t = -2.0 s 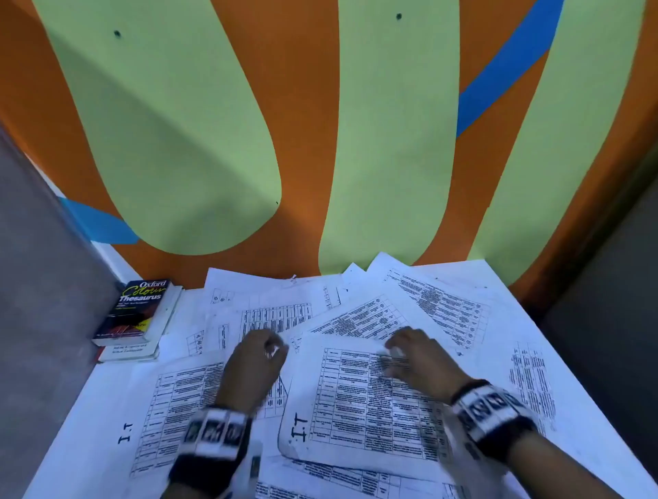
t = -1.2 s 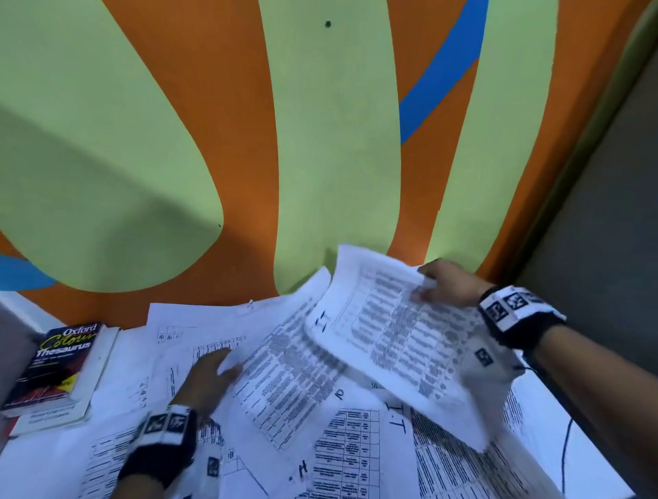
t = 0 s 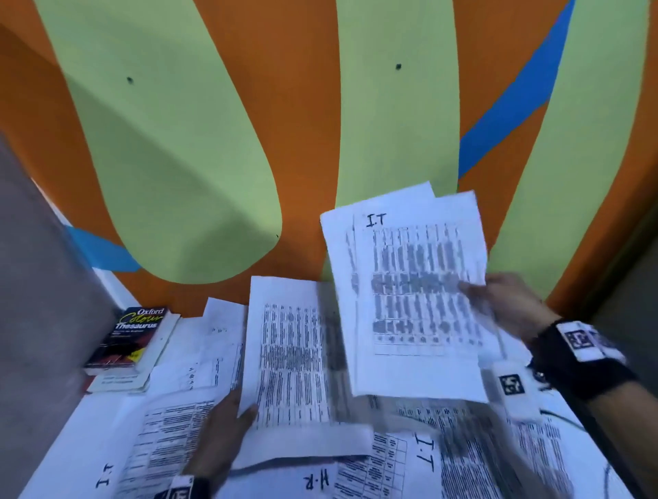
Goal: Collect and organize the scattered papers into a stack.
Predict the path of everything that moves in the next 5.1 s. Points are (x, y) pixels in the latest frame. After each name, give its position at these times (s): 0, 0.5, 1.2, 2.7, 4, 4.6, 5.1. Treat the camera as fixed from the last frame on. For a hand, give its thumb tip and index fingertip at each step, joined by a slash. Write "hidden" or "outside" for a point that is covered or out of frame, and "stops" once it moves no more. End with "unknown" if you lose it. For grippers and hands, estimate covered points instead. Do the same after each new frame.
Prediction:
stack of printed papers: (411, 293) (329, 350) (317, 329) (203, 375) (263, 371) (267, 376) (290, 381)
bunch of sheets marked I.T: (386, 465) (386, 465) (386, 465) (438, 375) (490, 429) (488, 430) (482, 427)
left hand: (260, 401)/(245, 378) (255, 381)/(262, 364) (259, 334)/(257, 329) (163, 379)/(159, 408) (232, 372)/(222, 405) (237, 379)/(225, 415) (261, 371)/(251, 400)
right hand: (459, 283)/(477, 296) (375, 344)/(375, 324) (369, 322)/(370, 302) (542, 379)/(548, 384) (546, 485)/(574, 491) outside/(563, 496) (549, 478)/(551, 467)

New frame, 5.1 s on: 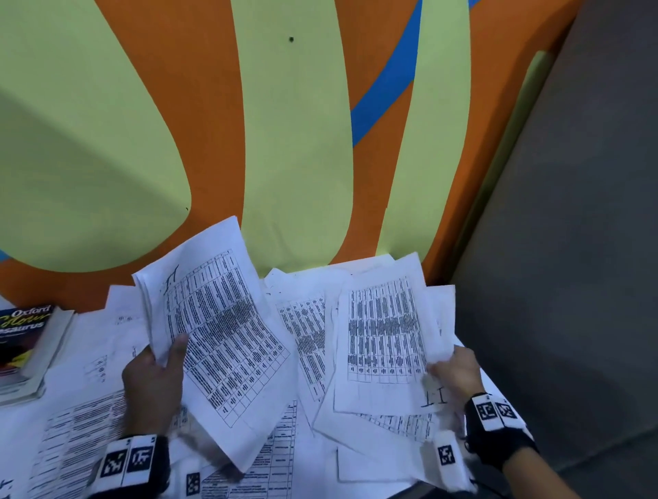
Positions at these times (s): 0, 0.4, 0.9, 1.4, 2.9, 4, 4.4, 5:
stack of printed papers: (218, 337) (228, 330) (301, 311) (276, 232) (264, 287) (133, 296) (138, 299) (134, 309)
bunch of sheets marked I.T: (386, 345) (400, 265) hidden hidden hidden hidden hidden hidden
unlabelled printed sheet: hidden hidden hidden hidden (375, 302) (358, 305) (383, 249) (333, 336)
printed sheet marked H.R: hidden hidden hidden hidden hidden hidden (277, 237) (217, 266)
left hand: (187, 333)/(180, 362) (196, 315)/(195, 335) (260, 319)/(254, 308) (242, 276)/(228, 275) (241, 287)/(219, 314) (122, 314)/(90, 356) (126, 315)/(95, 358) (116, 322)/(108, 344)
right hand: (432, 370)/(433, 362) (451, 298)/(455, 307) (353, 332)/(350, 316) (314, 267)/(329, 259) (309, 287)/(310, 271) (395, 289)/(397, 300) (429, 225)/(429, 232) (366, 341)/(380, 348)

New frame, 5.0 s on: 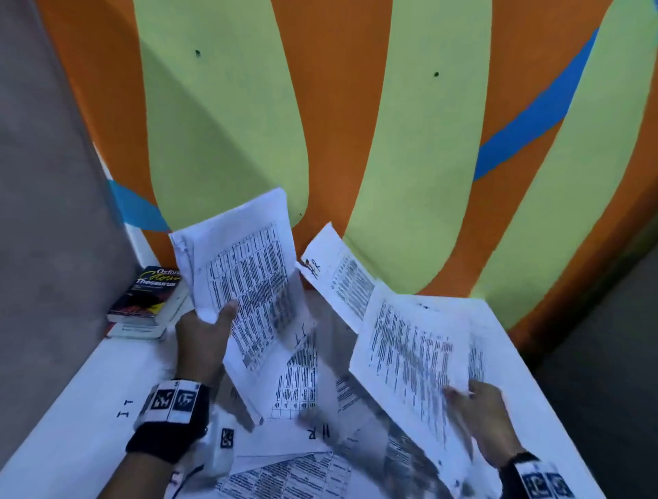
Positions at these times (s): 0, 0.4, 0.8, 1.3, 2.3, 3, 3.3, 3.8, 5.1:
stack of printed papers: (250, 293) (236, 298) (219, 298) (210, 302) (145, 308) (281, 313) (308, 311) (322, 313) (278, 304)
unlabelled printed sheet: (411, 370) (443, 360) (354, 375) (341, 390) (274, 370) (313, 310) hidden hidden hidden
printed sheet marked H.R: (341, 278) (273, 365) (273, 365) (273, 365) (210, 309) (176, 218) hidden hidden hidden
left hand: (235, 300)/(226, 317) (224, 305)/(207, 328) (207, 308)/(191, 341) (198, 309)/(185, 331) (136, 318)/(116, 340) (222, 287)/(225, 276) (277, 302)/(271, 292) (303, 300)/(288, 294) (250, 291)/(229, 323)
right hand: (448, 388)/(466, 403) (489, 349)/(488, 339) (388, 344)/(388, 344) (366, 375)/(392, 350) (317, 367)/(325, 366) (350, 297)/(349, 288) (357, 305)/(363, 286) (379, 276)/(427, 226) (338, 345)/(351, 322)

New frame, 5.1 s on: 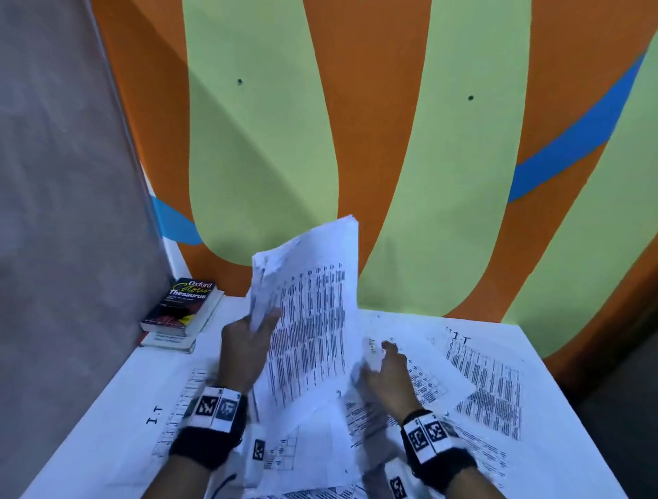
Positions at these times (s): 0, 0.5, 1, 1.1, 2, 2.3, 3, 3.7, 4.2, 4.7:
stack of printed papers: (306, 324) (181, 287) (147, 273) (143, 273) (155, 284) (161, 288) (138, 289) (331, 315) (363, 324) (362, 322)
printed sheets marked I.T: hidden (284, 349) (281, 392) (302, 376) (333, 343) (298, 361) (332, 290) (347, 312) hidden hidden
left hand: (279, 309)/(259, 341) (148, 286)/(147, 314) (106, 280)/(112, 298) (105, 278)/(112, 297) (120, 288)/(123, 308) (123, 292)/(127, 318) (88, 289)/(92, 305) (285, 278)/(286, 288) (336, 320)/(326, 311) (346, 320)/(333, 298)
right hand: (363, 367)/(378, 344) (239, 402)/(264, 364) (311, 356)/(324, 360) (329, 354)/(344, 362) (370, 319)/(380, 313) (318, 328)/(320, 315) (363, 285)/(369, 282) (362, 315)/(368, 312) (390, 292)/(437, 248) (418, 283)/(431, 241)

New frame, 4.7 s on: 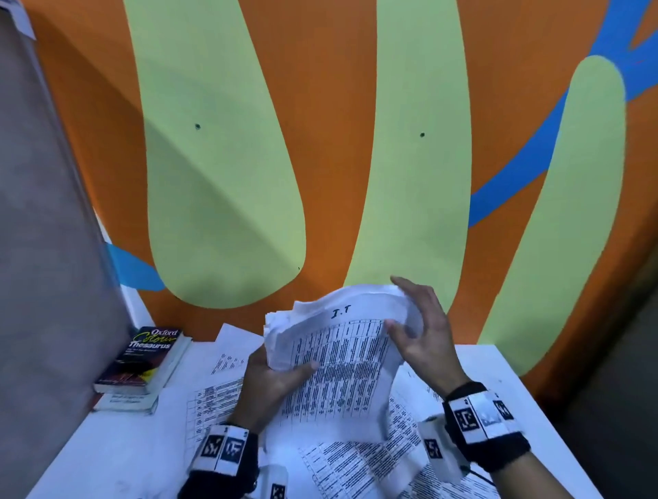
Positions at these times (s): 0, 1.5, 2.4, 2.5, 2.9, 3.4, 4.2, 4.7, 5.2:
stack of printed papers: (334, 365) (315, 349) (163, 331) (152, 334) (153, 331) (161, 343) (212, 329) (175, 323) (159, 326)
bunch of printed table sheets: hidden hidden (335, 462) (335, 418) (298, 491) (419, 497) outside (330, 439) (319, 422)
table sheet with large H.R label: outside outside outside outside outside outside (298, 441) hidden hidden
left hand: (317, 365)/(302, 343) (296, 351)/(276, 390) (126, 355)/(124, 372) (120, 359)/(116, 371) (114, 355)/(118, 371) (123, 369)/(120, 395) (174, 351)/(168, 379) (139, 352)/(137, 374) (122, 348)/(120, 358)
right hand: (388, 318)/(397, 275) (369, 384)/(380, 357) (336, 399)/(319, 388) (336, 373)/(334, 373) (294, 436)/(321, 420) outside/(296, 480) (423, 446)/(419, 434) (333, 381)/(325, 376) (328, 373)/(315, 369)

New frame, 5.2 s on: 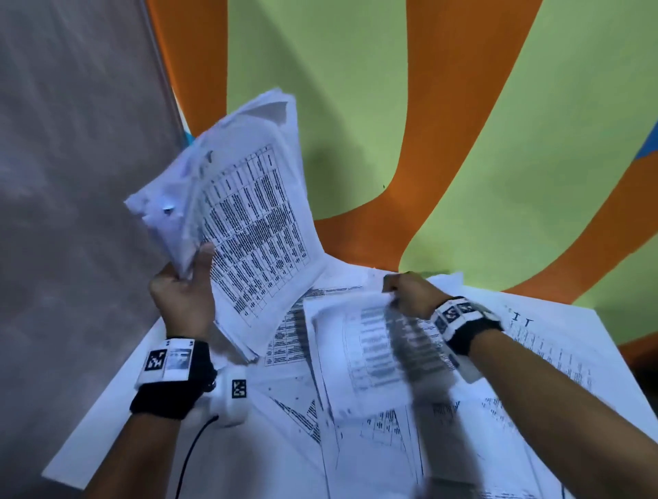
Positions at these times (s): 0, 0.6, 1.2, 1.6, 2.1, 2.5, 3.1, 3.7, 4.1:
stack of printed papers: (242, 226) (355, 251) (426, 222) (422, 299) (427, 294) (430, 301) (432, 290) (364, 249) (353, 245)
bunch of printed table sheets: (386, 348) (459, 199) hidden hidden hidden hidden hidden hidden hidden
single sheet marked I.T: (550, 352) (550, 352) (550, 352) (550, 352) (550, 352) (550, 352) (550, 352) (594, 407) (526, 391)
left hand: (208, 243)/(206, 252) (303, 237)/(306, 227) (387, 213)/(345, 176) (399, 271)/(374, 242) (386, 272)/(359, 281) (391, 274)/(380, 273) (393, 295)/(382, 316) (342, 264)/(321, 295) (329, 263)/(309, 298)
right hand: (399, 303)/(385, 297) (474, 245)/(469, 227) (497, 221)/(514, 187) (495, 252)/(536, 185) (503, 280)/(552, 239) (491, 297)/(513, 273) (514, 345)/(531, 328) (621, 402)/(632, 406) (551, 365)/(558, 370)

